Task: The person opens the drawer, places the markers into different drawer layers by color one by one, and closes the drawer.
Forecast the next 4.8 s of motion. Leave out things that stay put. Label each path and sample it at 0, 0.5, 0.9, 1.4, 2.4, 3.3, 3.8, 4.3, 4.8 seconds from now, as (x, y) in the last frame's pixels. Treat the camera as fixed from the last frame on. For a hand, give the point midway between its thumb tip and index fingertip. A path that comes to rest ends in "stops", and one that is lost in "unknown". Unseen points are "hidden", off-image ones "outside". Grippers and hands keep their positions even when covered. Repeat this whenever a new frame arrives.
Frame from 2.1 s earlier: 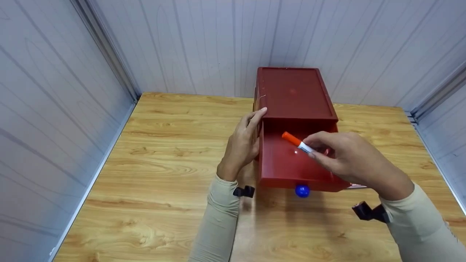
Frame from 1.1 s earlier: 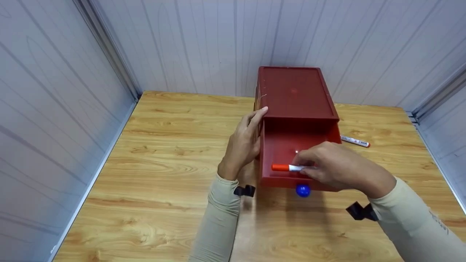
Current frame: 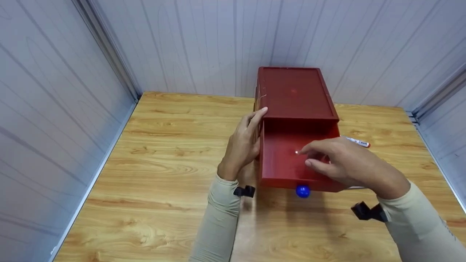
right hand: (300, 159) (319, 151) (337, 151) (352, 153) (350, 169) (352, 183) stops

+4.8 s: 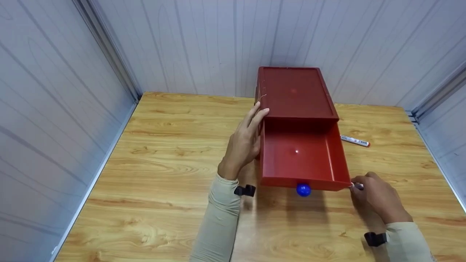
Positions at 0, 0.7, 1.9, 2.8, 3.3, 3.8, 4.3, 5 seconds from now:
white marker with orange-red cap: (358, 186) (359, 185) (363, 175) (364, 175) (366, 176) (377, 176) (384, 172) (384, 160)
right hand: (350, 185) (351, 182) (360, 172) (363, 171) (367, 171) (380, 170) (387, 165) (387, 153)

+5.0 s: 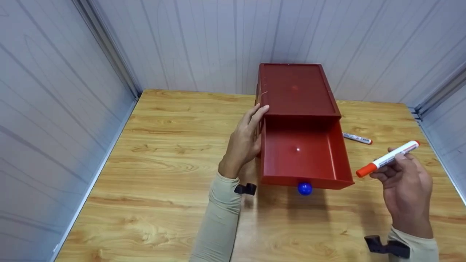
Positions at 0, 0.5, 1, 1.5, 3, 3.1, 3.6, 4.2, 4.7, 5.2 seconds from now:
white marker with orange-red cap: (387, 159) (383, 150) (374, 143) (363, 139) (315, 143) (311, 144) (306, 153) (297, 168) (297, 174) (297, 174)
right hand: (390, 151) (386, 142) (377, 136) (365, 132) (308, 134) (304, 137) (297, 150) (299, 148) (309, 140) (328, 131)

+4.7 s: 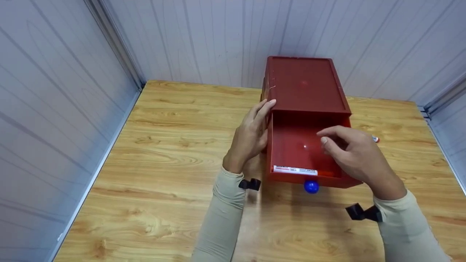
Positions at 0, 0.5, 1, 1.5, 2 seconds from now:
right hand: (318, 137) (338, 129) (359, 127) (361, 130) (361, 131)

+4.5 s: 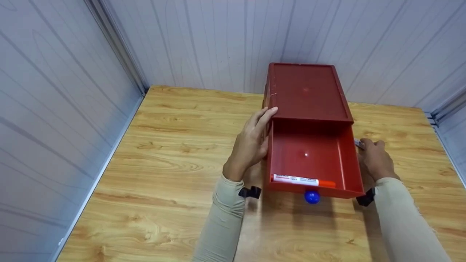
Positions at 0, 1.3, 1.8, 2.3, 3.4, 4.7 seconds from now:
white marker with orange-red cap: (359, 144) (361, 158) (362, 160) (362, 163) (365, 164) (366, 153)
right hand: (357, 141) (351, 156) (352, 159) (352, 161) (356, 161) (361, 153)

